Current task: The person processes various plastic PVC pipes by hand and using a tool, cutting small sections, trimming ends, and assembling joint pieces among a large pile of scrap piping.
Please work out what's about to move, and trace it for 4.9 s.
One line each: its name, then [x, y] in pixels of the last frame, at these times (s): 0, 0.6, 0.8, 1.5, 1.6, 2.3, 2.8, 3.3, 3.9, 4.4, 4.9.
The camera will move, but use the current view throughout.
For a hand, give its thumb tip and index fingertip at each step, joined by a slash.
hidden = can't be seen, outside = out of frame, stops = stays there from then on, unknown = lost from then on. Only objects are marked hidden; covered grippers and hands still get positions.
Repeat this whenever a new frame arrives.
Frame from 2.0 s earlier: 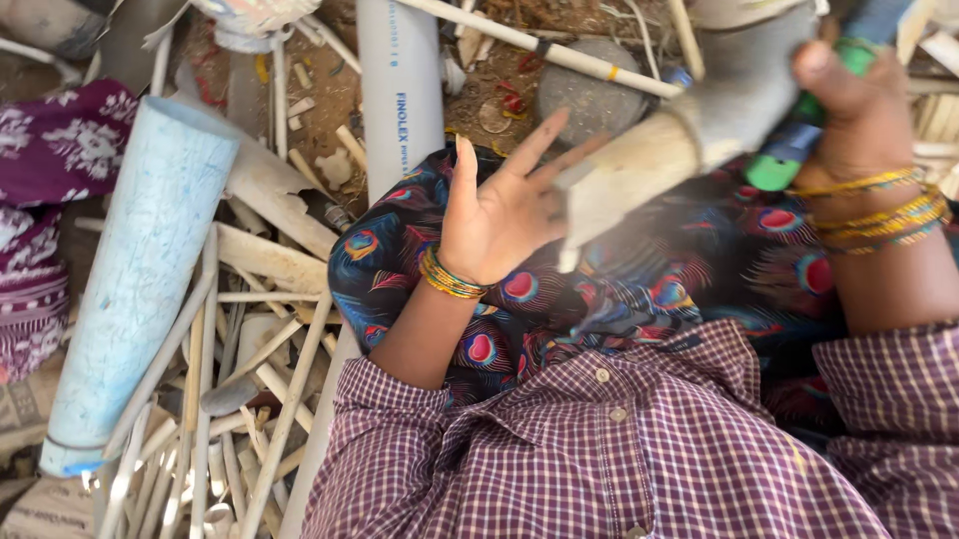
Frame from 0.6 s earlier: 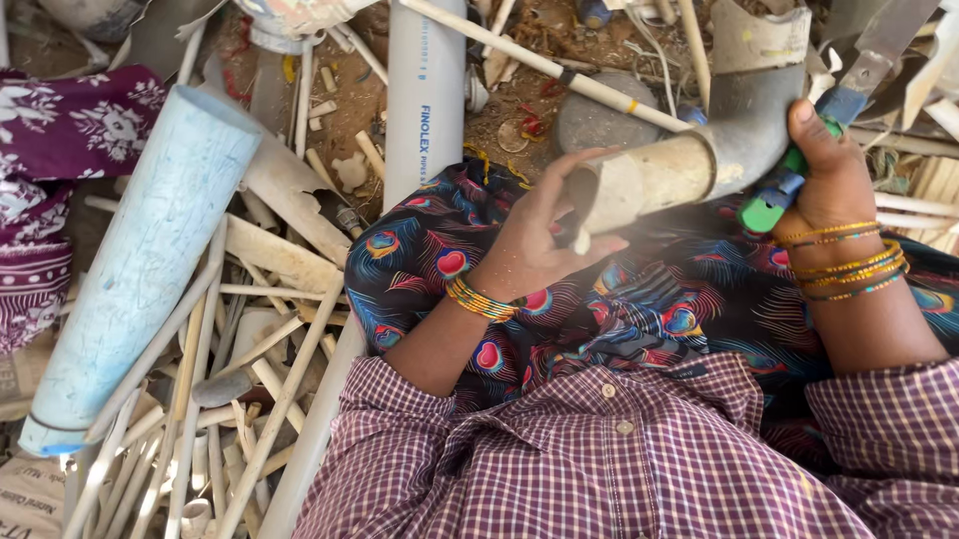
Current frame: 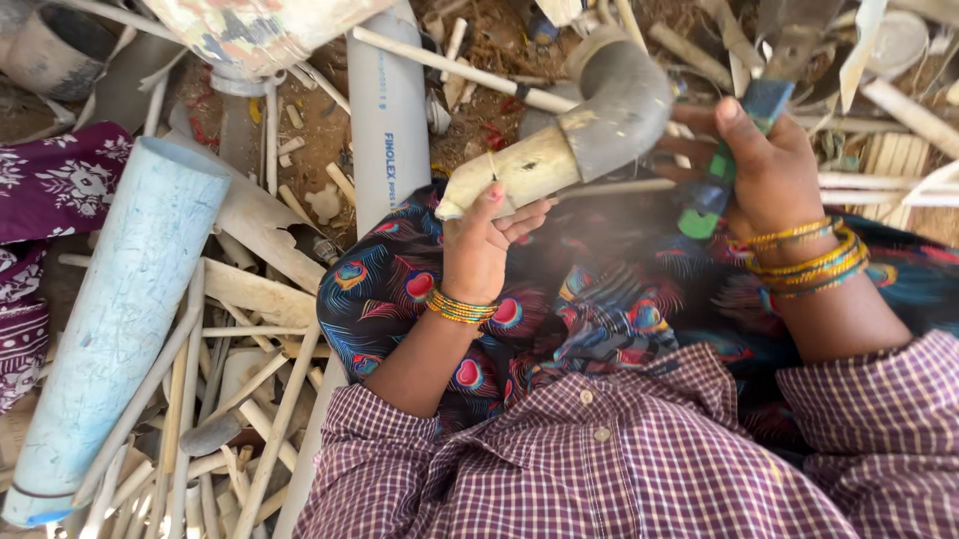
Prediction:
grey PVC elbow joint with cream pipe stubs: [592, 127] [552, 102] [552, 104] [554, 97] [550, 93] [511, 86] [506, 76] [290, 218] hidden hidden hidden
large knife with green and blue taped handle: [772, 87] [560, 151] [602, 190] [550, 173] [586, 147] [729, 163] [683, 99] [682, 162] [849, 100] [947, 103] [956, 73]
left hand: [495, 190]/[515, 170] [506, 185]/[484, 163] [519, 188]/[480, 163] [541, 201]/[484, 154] [540, 201]/[482, 155] [531, 159]/[470, 128] [521, 148]/[463, 120] [289, 273]/[284, 263] [83, 489]/[98, 458] [517, 90]/[514, 81] [631, 48]/[621, 39]
right hand: [728, 113]/[715, 122] [592, 246]/[601, 189] [600, 246]/[611, 188] [606, 249]/[619, 192] [599, 256]/[608, 197] [676, 188]/[676, 170] [642, 192]/[654, 186] [683, 157]/[679, 170] [846, 114]/[823, 118] [872, 184]/[887, 177] [898, 151]/[892, 135]

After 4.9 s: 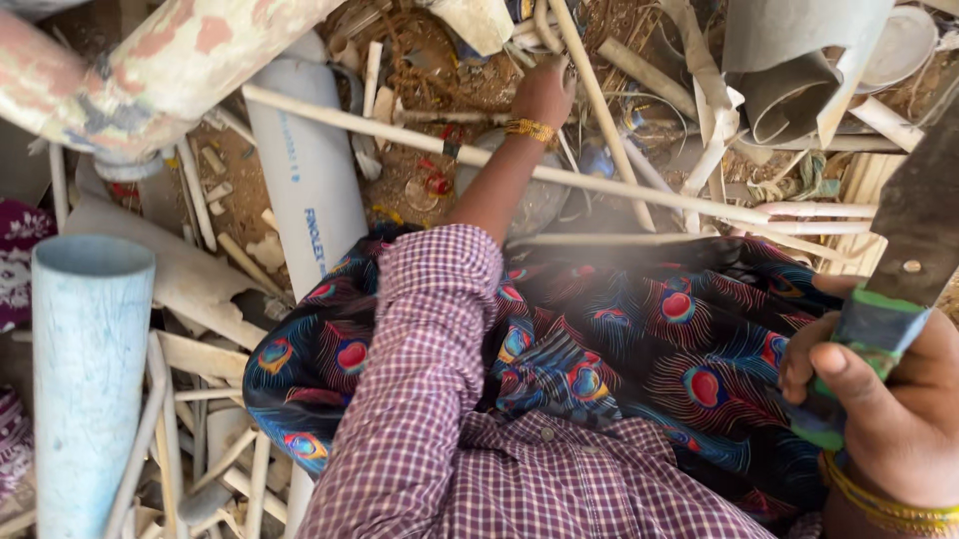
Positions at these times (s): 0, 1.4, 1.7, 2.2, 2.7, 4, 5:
large knife with green and blue taped handle: [907, 255] [930, 410] [786, 386] [535, 317] [463, 242] [501, 223] [550, 236]
long cream PVC pipe: [581, 67] [609, 135] [18, 530] [175, 426] [241, 384] [324, 252] [327, 188]
left hand: [574, 79]/[564, 67] [525, 39]/[515, 57] [82, 497]/[12, 489] [167, 392]/[125, 403] [260, 327]/[260, 328] [346, 227]/[352, 212] [422, 225]/[399, 189]
right hand: [833, 350]/[833, 308] [804, 483]/[808, 421] [721, 417]/[725, 385] [515, 376]/[530, 362] [476, 305]/[482, 292] [528, 285]/[518, 262] [562, 295]/[552, 269]

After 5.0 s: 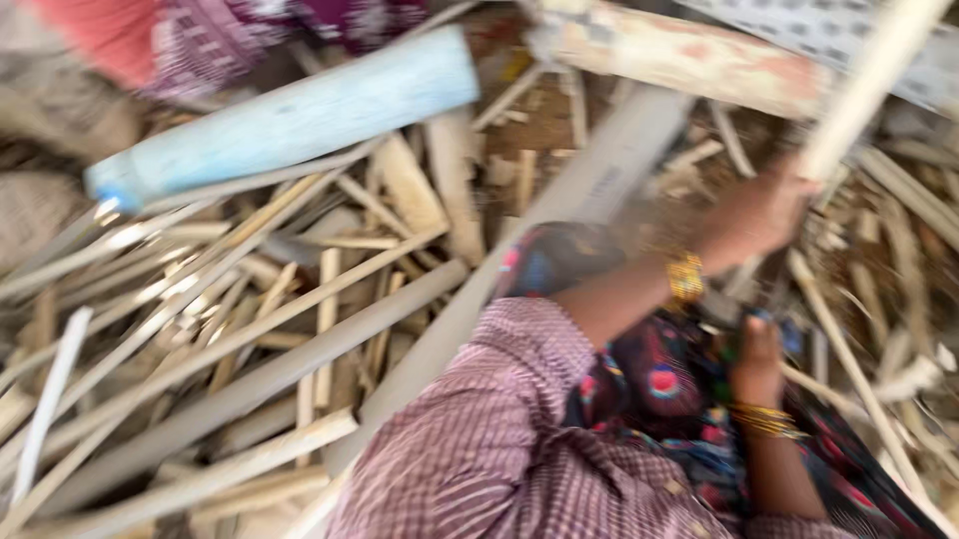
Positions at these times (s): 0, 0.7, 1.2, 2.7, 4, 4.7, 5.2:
large knife with green and blue taped handle: [767, 292] [765, 289] [766, 283] [743, 257] stops
long cream PVC pipe: [854, 105] [849, 117] [846, 125] [844, 201] [807, 111] [784, 120] [730, 94]
left hand: [805, 190]/[806, 157] [846, 189]/[846, 120] [828, 169]/[826, 123] [860, 193]/[859, 170] [807, 111]/[825, 90] [778, 90]/[781, 80] [738, 64]/[720, 57]
right hand: [727, 338]/[746, 314] [754, 313]/[745, 311] [736, 297]/[750, 292] [789, 296]/[792, 290] [855, 276]/[865, 267] [854, 272]/[871, 272] outside

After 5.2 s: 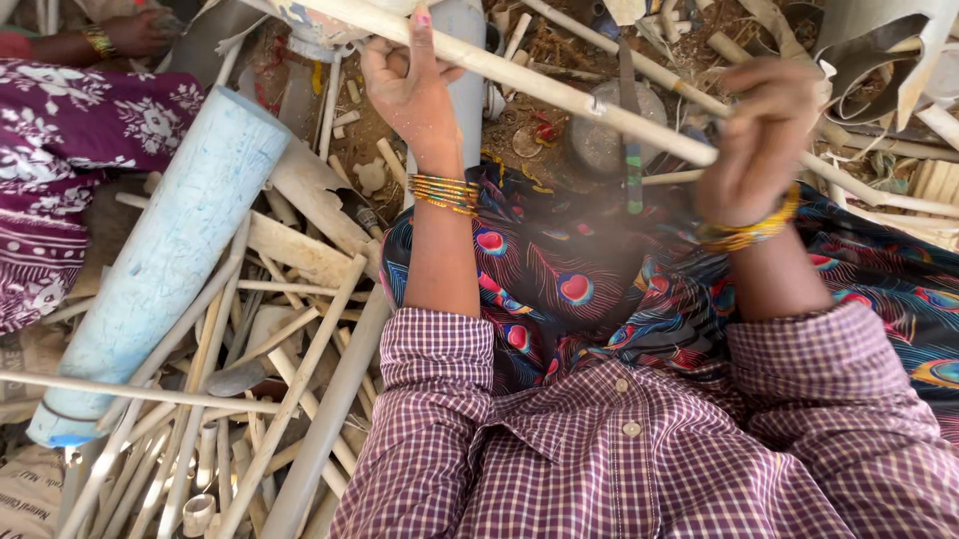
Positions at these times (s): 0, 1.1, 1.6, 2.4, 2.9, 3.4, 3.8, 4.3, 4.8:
large knife with green and blue taped handle: [629, 120] [629, 120] [620, 117] [653, 118] [771, 76] [632, 113] [576, 125] [577, 171] [605, 156]
long cream PVC pipe: [442, 48] [396, 43] [381, 31] [443, 16] [466, 24] [462, 37] [481, 46] stops
left hand: [420, 25]/[412, 25] [392, 34]/[365, 22] [414, 29]/[376, 18] [497, 42]/[481, 11] [515, 73]/[510, 34] [527, 73]/[515, 40] [536, 73]/[518, 37] [526, 66]/[512, 42] [524, 60]/[498, 52]
right hand: [735, 105]/[734, 104] [754, 80]/[757, 78] [615, 199]/[646, 183] [647, 194]/[658, 190] [752, 193]/[729, 172] [632, 185]/[668, 170] [606, 213]/[636, 181] [592, 231]/[618, 198] [592, 225]/[620, 193]

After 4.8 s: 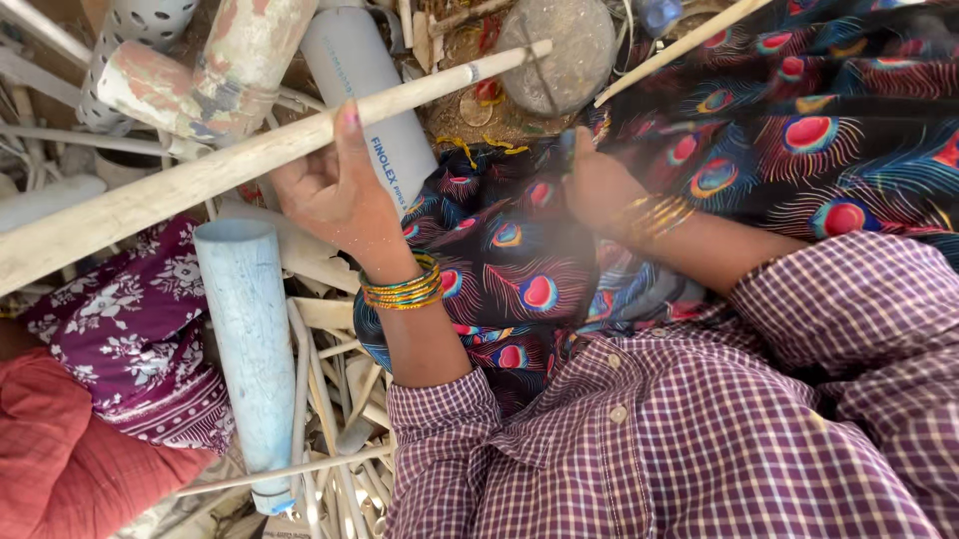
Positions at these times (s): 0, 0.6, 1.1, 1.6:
large knife with green and blue taped handle: [547, 90] [556, 97] [466, 118] [530, 113]
left hand: [345, 116]/[325, 120] [328, 118]/[309, 110] [328, 129]/[289, 107] [332, 125]/[298, 97]
right hand: [562, 179]/[577, 126] [562, 172]/[576, 133] [542, 199]/[541, 150] [543, 192]/[550, 133]

